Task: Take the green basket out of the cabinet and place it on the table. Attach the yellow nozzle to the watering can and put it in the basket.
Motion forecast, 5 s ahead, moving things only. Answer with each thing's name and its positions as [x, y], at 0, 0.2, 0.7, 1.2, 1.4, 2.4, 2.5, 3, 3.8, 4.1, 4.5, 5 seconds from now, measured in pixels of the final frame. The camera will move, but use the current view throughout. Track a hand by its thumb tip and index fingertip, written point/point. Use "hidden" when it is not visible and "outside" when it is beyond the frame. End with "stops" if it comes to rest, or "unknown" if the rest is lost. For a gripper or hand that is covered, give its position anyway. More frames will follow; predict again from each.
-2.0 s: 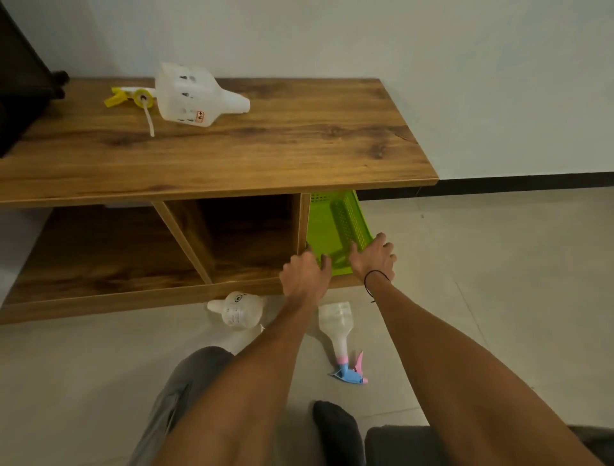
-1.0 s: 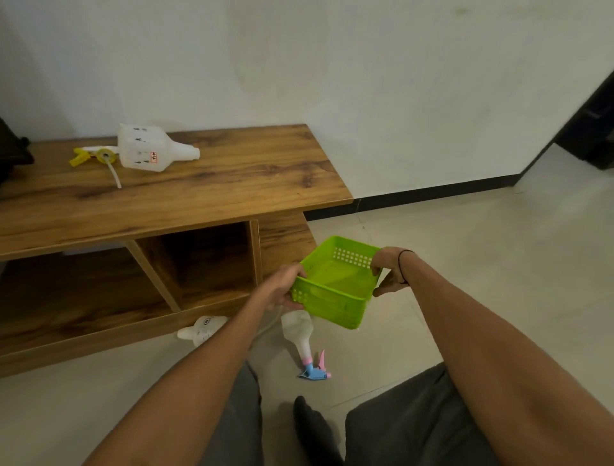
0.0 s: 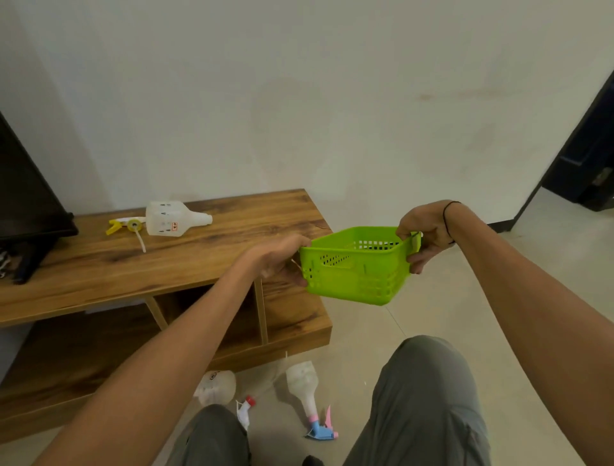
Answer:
green plastic basket: [358, 264] [334, 241] [278, 203] [272, 206] [270, 207] [265, 194] stops
translucent white bottle: [173, 218] [173, 218] [173, 218] [173, 218] [173, 218] [165, 216] [163, 213] [124, 201] [120, 219] [172, 192] [212, 182] [208, 203]
yellow spray nozzle: [127, 225] [127, 225] [127, 225] [127, 225] [127, 225] [127, 225] [127, 225] [132, 214] [140, 197] [199, 120] [266, 85] [261, 117]
left hand: [305, 251]/[319, 263] [283, 231]/[296, 242] [237, 213]/[244, 211] [234, 208]/[240, 213] [218, 195]/[219, 208] [173, 232]/[157, 198] [172, 235]/[154, 195] [146, 207]/[104, 199] [138, 214]/[109, 213] [186, 192]/[165, 187] [226, 189]/[206, 176] [219, 216]/[205, 194]
right hand: [403, 238]/[411, 237] [379, 217]/[387, 216] [312, 197]/[317, 197] [300, 201]/[303, 201] [297, 180]/[309, 174] [174, 235]/[164, 207] [173, 227]/[164, 203] [125, 150]/[140, 179] [129, 194]/[158, 199] [197, 131]/[202, 138] [259, 99]/[260, 106] [255, 127]/[254, 132]

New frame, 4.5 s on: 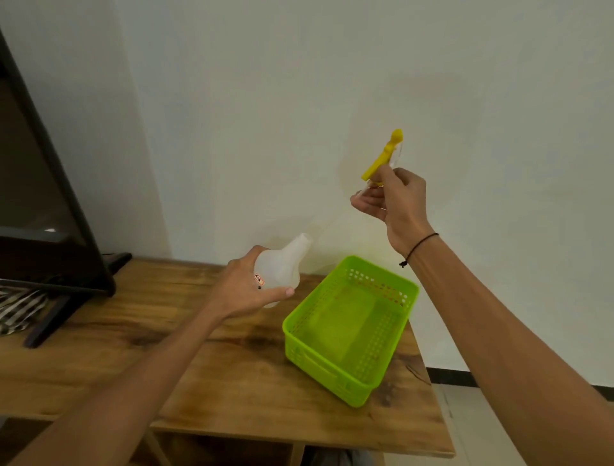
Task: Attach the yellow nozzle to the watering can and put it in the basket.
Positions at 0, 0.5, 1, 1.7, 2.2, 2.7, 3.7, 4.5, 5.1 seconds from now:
translucent white bottle: [279, 267] [267, 292] [259, 295] [261, 296] [267, 278] [271, 286] [276, 263] [283, 264] [286, 266]
yellow spray nozzle: [386, 159] [367, 198] [340, 233] [316, 282] [324, 263] [329, 281] [340, 263] [349, 257] [352, 253]
left hand: [292, 290]/[273, 257] [273, 321]/[266, 280] [265, 324]/[261, 282] [268, 324]/[267, 280] [275, 304]/[263, 257] [272, 313]/[279, 264] [259, 256]/[272, 254] [262, 258]/[271, 248] [269, 267]/[279, 258]
right hand: [372, 180]/[371, 188] [355, 216]/[352, 223] [327, 243]/[321, 245] [299, 296]/[294, 288] [297, 269]/[299, 266] [309, 292]/[306, 277] [317, 266]/[316, 259] [324, 260]/[325, 256] [328, 258]/[327, 255]

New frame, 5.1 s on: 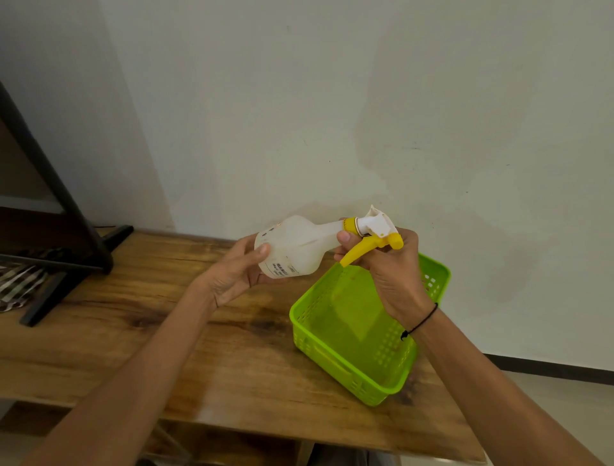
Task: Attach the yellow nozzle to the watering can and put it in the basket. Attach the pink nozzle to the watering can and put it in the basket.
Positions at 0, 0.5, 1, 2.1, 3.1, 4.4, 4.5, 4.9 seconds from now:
translucent white bottle: [294, 246] [319, 233] [379, 253] [382, 260] stops
yellow spray nozzle: [373, 232] [405, 207] [417, 201] [392, 227] stops
left hand: [273, 247]/[288, 235] [312, 265]/[306, 222] [377, 283]/[371, 231] [337, 275]/[334, 261] [245, 424]/[244, 425] outside outside outside
right hand: [343, 238]/[342, 234] [370, 217]/[371, 211] [397, 213]/[400, 213] [400, 265]/[411, 258] [234, 442]/[247, 449] outside outside outside

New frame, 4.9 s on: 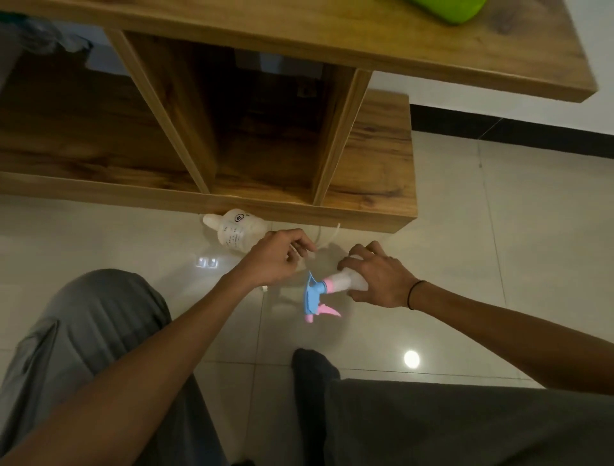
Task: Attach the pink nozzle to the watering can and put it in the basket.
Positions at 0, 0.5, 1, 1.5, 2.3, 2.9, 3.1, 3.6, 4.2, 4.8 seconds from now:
spray bottle with pink and blue nozzle: [342, 282] [301, 237] [291, 38] hidden outside outside outside outside outside outside
left hand: [294, 260]/[313, 252] [246, 370]/[282, 309] [298, 12]/outside unknown
right hand: [347, 297]/[340, 266] [287, 259]/[290, 228] [281, 82]/[293, 87] unknown

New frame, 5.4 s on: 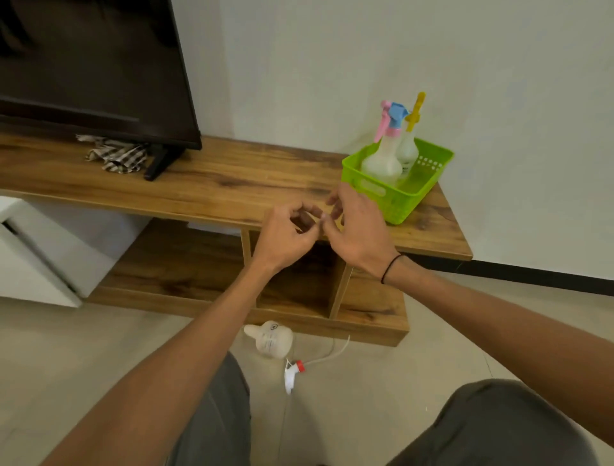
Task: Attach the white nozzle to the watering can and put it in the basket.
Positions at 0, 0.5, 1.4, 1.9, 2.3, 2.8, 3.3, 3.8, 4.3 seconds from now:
translucent white bottle: [272, 339] [272, 339] [275, 338] [280, 340] [274, 338] [275, 339] [271, 353] [275, 346] [280, 330]
white spray nozzle with red collar: [292, 375] [292, 375] [291, 376] [297, 376] [301, 361] [306, 280] [310, 244] [314, 244] [287, 260]
left hand: [322, 220]/[319, 217] [293, 302]/[298, 295] [271, 318]/[252, 336] [282, 322]/[276, 337] [283, 325]/[276, 327] [290, 339]/[277, 322] [283, 361]/[269, 326] [288, 355]/[274, 319] [292, 338]/[280, 308]
right hand: [324, 215]/[330, 204] [296, 291]/[301, 288] [300, 372]/[292, 360] [306, 365]/[298, 358] [308, 358]/[310, 358] [304, 290]/[306, 285] [305, 254]/[301, 260] [308, 255]/[307, 258] [285, 270]/[284, 272]

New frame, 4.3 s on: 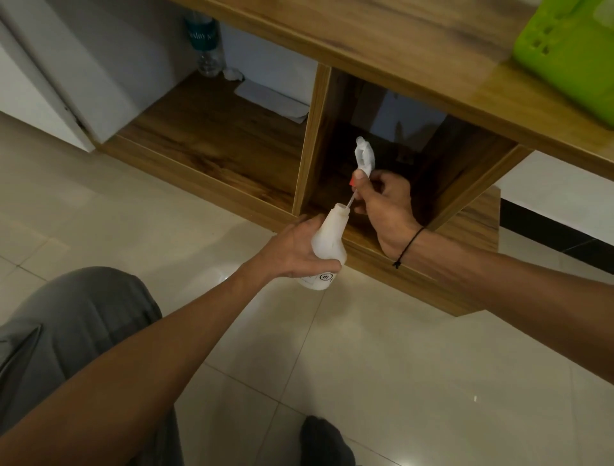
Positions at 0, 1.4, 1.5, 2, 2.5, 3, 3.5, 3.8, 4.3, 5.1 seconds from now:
translucent white bottle: [325, 252] [338, 245] [341, 240] [340, 230] [342, 228] [331, 231] [323, 213] [330, 216] stops
white spray nozzle with red collar: [364, 160] [373, 179] [376, 185] [383, 189] [394, 194] [402, 187] [403, 176] [410, 185] stops
left hand: [340, 268]/[332, 225] [354, 262]/[338, 231] [355, 261]/[335, 224] [347, 260]/[323, 221] [344, 252]/[326, 209] [320, 193]/[315, 214] [306, 195]/[328, 222] [334, 239]/[322, 201] [324, 213]/[327, 206] [318, 207]/[331, 221]
right hand: [358, 171]/[354, 175] [352, 200]/[357, 199] [353, 203]/[359, 201] [354, 200]/[360, 199] [359, 197]/[366, 201] [365, 191]/[365, 194] [363, 182]/[366, 182] [373, 189]/[375, 187] stops

